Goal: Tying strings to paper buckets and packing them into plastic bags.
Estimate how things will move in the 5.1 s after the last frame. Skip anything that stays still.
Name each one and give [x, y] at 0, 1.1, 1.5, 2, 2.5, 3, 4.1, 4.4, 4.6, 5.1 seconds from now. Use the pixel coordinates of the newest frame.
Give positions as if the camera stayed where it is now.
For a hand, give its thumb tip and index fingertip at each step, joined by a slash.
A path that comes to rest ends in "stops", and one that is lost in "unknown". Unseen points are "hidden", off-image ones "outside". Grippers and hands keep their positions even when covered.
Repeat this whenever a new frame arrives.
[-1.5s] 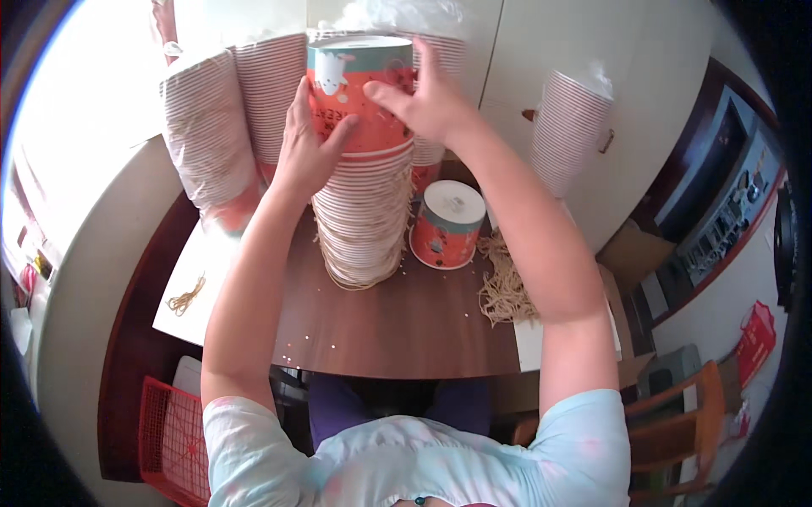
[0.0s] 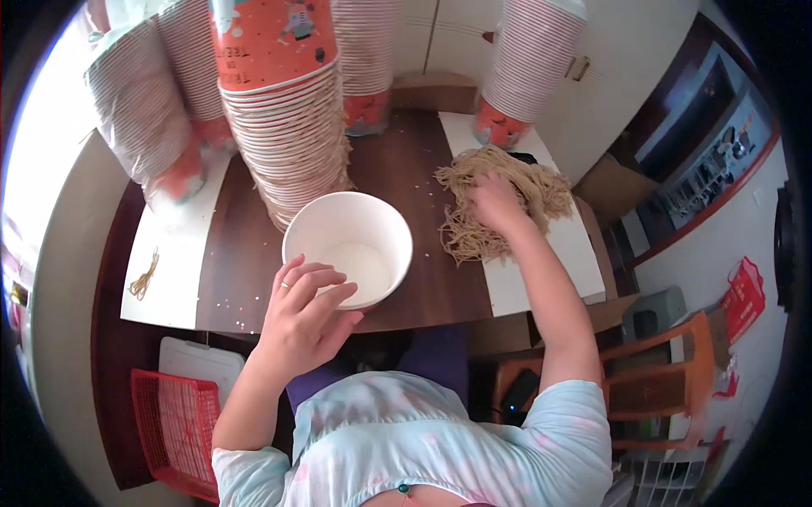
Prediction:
orange Halloween paper bucket: [348, 251] [348, 251] [348, 251] [348, 251] [363, 252] [366, 248] [353, 249] stops
piece of tan twine: hidden [407, 254] [370, 322] [351, 289] [396, 289] [393, 293] [336, 276] [328, 308] [332, 316] [330, 323]
left hand: [353, 313]/[354, 288] [381, 274]/[388, 280] [360, 335]/[364, 328] [309, 268]/[304, 258] [293, 230]/[300, 222] [299, 236]/[307, 226] [291, 258]/[302, 262] [320, 289]/[316, 289] [323, 306]/[327, 307] [308, 303]/[325, 296]
right hand: [473, 196]/[474, 188] [421, 228]/[414, 188] [375, 335]/[364, 314] [332, 259]/[335, 251] [320, 229]/[326, 231] [311, 229]/[320, 234] [356, 267]/[366, 263] [337, 339]/[343, 332] [334, 371]/[332, 363] [338, 337]/[344, 326]

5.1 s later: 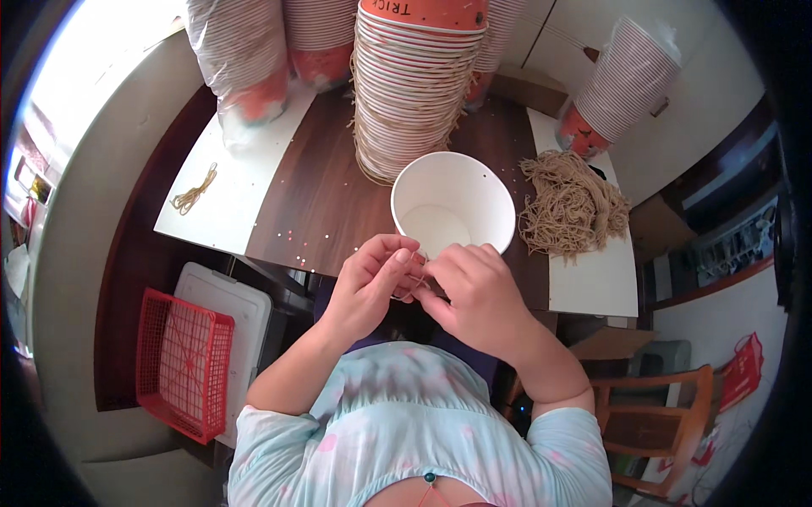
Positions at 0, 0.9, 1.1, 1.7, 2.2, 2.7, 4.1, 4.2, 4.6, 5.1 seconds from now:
orange Halloween paper bucket: [453, 210] [401, 197] [395, 198] [384, 198] [388, 199] [376, 195] [454, 228] stops
piece of tan twine: [419, 276] [402, 260] [398, 265] [400, 262] [401, 266] [391, 268] [427, 184] [433, 191] [426, 219] [418, 230]
left hand: [402, 251]/[415, 248] [399, 267]/[385, 253] [392, 268]/[375, 256] [394, 273]/[392, 265] [395, 278]/[394, 272] [389, 278]/[389, 269] [399, 185]/[404, 209] [395, 211]/[400, 228] [413, 221]/[414, 238] [405, 226]/[411, 242]
right hand: [424, 292]/[435, 281] [409, 263]/[408, 254] [401, 269]/[392, 268] [413, 259]/[401, 259] [418, 255]/[409, 256] [425, 254]/[430, 247] [427, 175]/[422, 181] [443, 182]/[437, 187] [408, 242]/[388, 186] [425, 229]/[422, 224]

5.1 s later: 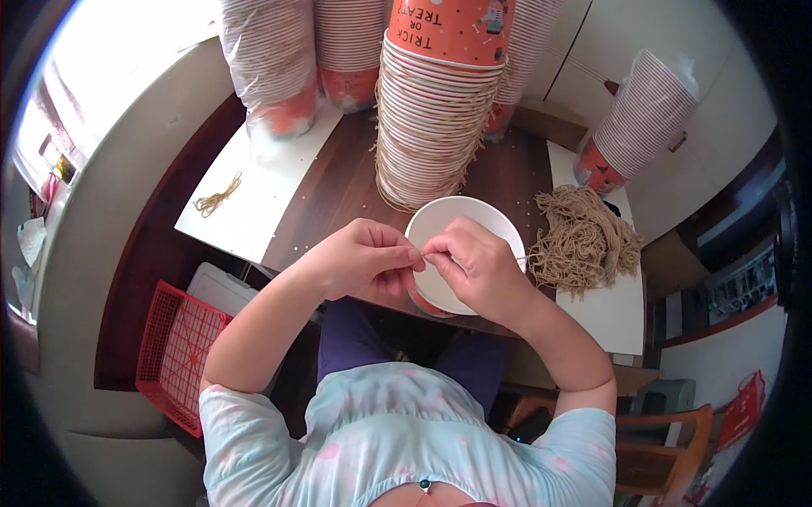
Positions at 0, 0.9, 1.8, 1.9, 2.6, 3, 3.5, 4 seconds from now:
orange Halloween paper bucket: [464, 257] [464, 257] [462, 256] [462, 257] [457, 256] [457, 253] [449, 261] [447, 268]
piece of tan twine: [428, 257] [432, 246] [407, 252] [408, 251] [431, 265] [421, 274] [394, 265] [393, 277]
left hand: [416, 253]/[420, 267] [385, 257]/[388, 247] [391, 256]/[393, 246] [391, 256]/[394, 246] [384, 260]/[385, 262] [352, 255]/[356, 258] [392, 279]/[397, 278] [380, 273]/[380, 277]
right hand: [434, 256]/[432, 251] [425, 248]/[423, 245] [415, 253]/[418, 253] [415, 256]/[417, 254] [422, 282]/[421, 238] [446, 316]/[446, 280] [410, 244]/[417, 234] [394, 295]/[391, 280]

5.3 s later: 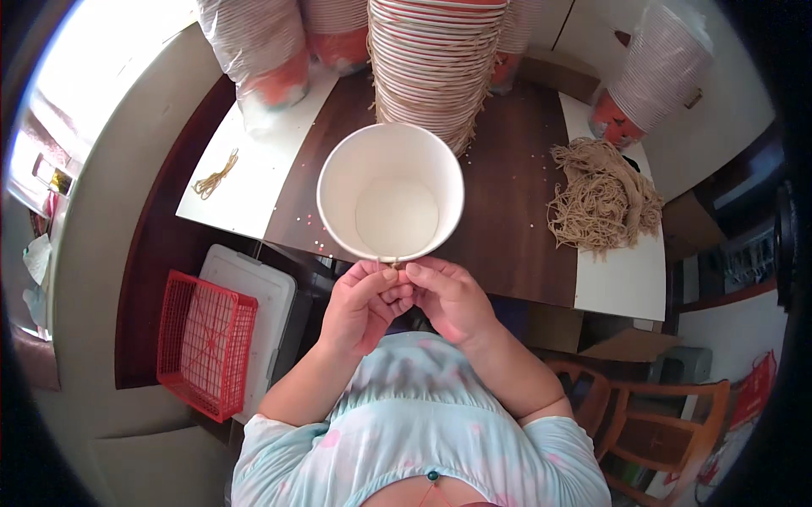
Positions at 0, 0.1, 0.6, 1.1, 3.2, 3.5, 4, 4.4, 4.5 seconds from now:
orange Halloween paper bucket: [391, 193] [396, 191] [384, 191] [399, 191] [406, 186] [403, 186] [405, 185] [390, 186] [390, 186]
piece of tan twine: [391, 248] [385, 248] [386, 223] [402, 218] [405, 213] [403, 211] [406, 200] [381, 193] [381, 193]
left hand: [385, 271]/[390, 268] [387, 270]/[388, 267] [396, 271]/[389, 269] [396, 274]/[400, 266] [417, 264]/[412, 251] [408, 266]/[410, 261] [406, 265]/[414, 253] [400, 267]/[406, 250] [400, 267]/[407, 251]
right hand: [413, 267]/[394, 262] [416, 260]/[401, 255] [417, 260]/[402, 255] [419, 265]/[403, 255] [439, 252]/[421, 251] [441, 249]/[422, 249] [445, 238]/[429, 245] [436, 235]/[427, 242] [436, 237]/[427, 241]

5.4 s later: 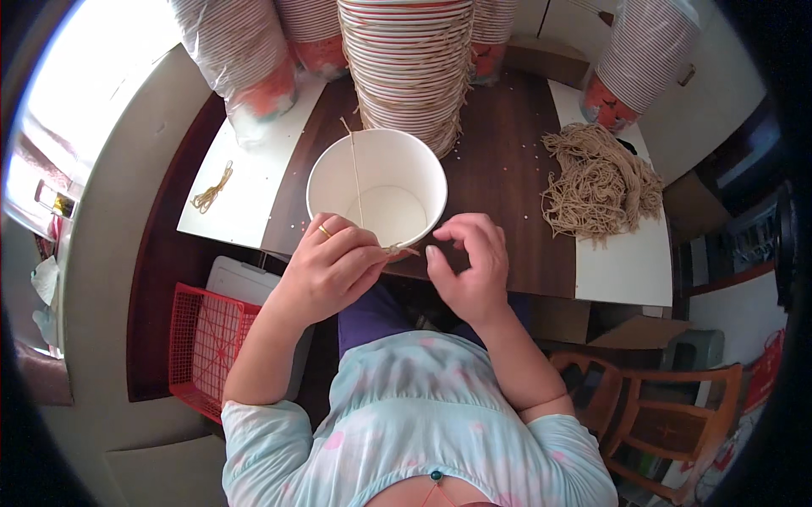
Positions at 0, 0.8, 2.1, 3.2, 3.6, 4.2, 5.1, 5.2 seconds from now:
orange Halloween paper bucket: [377, 190] [371, 196] [371, 194] [398, 217] [376, 222] hidden outside outside
piece of tan twine: [359, 195] [357, 207] [359, 203] [393, 243] hidden hidden hidden hidden
left hand: [378, 264]/[381, 255] [387, 270]/[385, 268] [382, 265]/[397, 245] [329, 258]/[319, 225] [354, 276]/[374, 242] outside/[388, 3] outside outside
right hand: [428, 251]/[438, 238] [424, 260]/[432, 255] [398, 272]/[403, 254] [455, 187]/[455, 162] [417, 322]/[403, 288] unknown

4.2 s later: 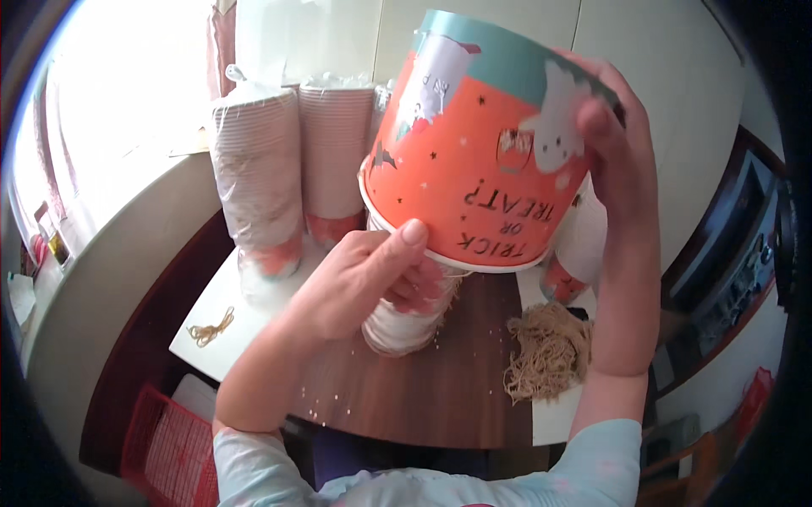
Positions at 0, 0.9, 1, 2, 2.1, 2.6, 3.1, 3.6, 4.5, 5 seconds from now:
orange Halloween paper bucket: [488, 146] [436, 155] [437, 156] [436, 147] stops
clear plastic bag: [474, 91] [474, 91] [474, 91] [461, 84] [464, 85] [467, 66] [515, 65] [510, 77] [501, 54] [489, 38]
left hand: [409, 228]/[430, 272] [369, 187]/[351, 170] [396, 204]/[370, 173] [723, 146]/[673, 130] [769, 186]/[695, 128] [436, 122]/[471, 64] [441, 27]/[430, 28] [450, 31]/[443, 31] [520, 122]/[473, 40] [458, 41]/[457, 32]
right hand: [576, 124]/[559, 73] [444, 208]/[457, 142] [456, 210]/[462, 136] [490, 93]/[500, 83] [492, 61]/[498, 62] [554, 28]/[548, 33] [581, 7]/[595, 8] [551, 83]/[539, 75] outside [504, 60]/[492, 58]

